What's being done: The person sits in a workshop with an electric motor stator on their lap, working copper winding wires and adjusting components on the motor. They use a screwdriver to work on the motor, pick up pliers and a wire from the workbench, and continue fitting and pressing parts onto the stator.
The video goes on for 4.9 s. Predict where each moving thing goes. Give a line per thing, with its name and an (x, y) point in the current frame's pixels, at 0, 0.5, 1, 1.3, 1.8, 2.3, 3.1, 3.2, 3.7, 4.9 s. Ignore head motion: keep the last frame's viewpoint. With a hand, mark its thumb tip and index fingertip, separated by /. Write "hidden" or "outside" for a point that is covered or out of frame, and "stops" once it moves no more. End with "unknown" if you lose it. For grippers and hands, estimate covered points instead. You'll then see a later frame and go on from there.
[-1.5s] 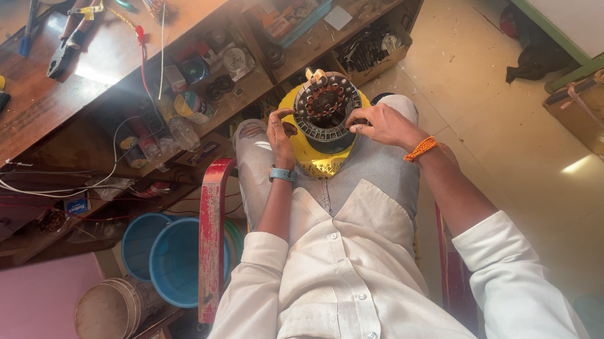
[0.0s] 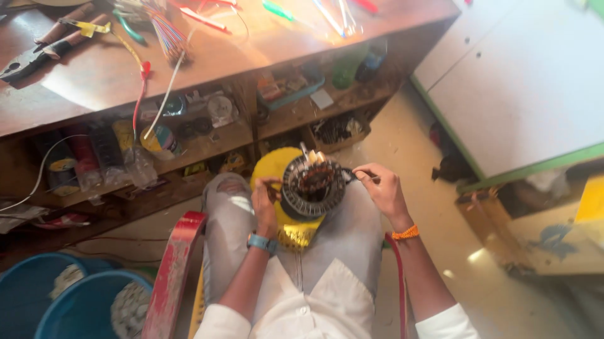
blue capped pen: (327, 17) (323, 11) (376, 121) (342, 254) (323, 253) (367, 243) hidden hidden hidden hidden
left hand: (257, 177)/(277, 179) (247, 194)/(269, 194) (237, 209)/(255, 212) (334, 250)/(338, 238) (320, 248)/(324, 241) (279, 211)/(279, 209) (276, 189)/(276, 185) (288, 194)/(283, 182) (319, 189)/(309, 162) (309, 163)/(304, 146)
right hand: (359, 169)/(358, 166) (333, 4)/(342, 6) (377, 129)/(380, 122) (349, 265)/(343, 260) (319, 268)/(329, 269) (368, 251)/(368, 239) (375, 108)/(371, 114) (372, 150)/(368, 154) (330, 202)/(329, 195) (312, 151)/(316, 148)

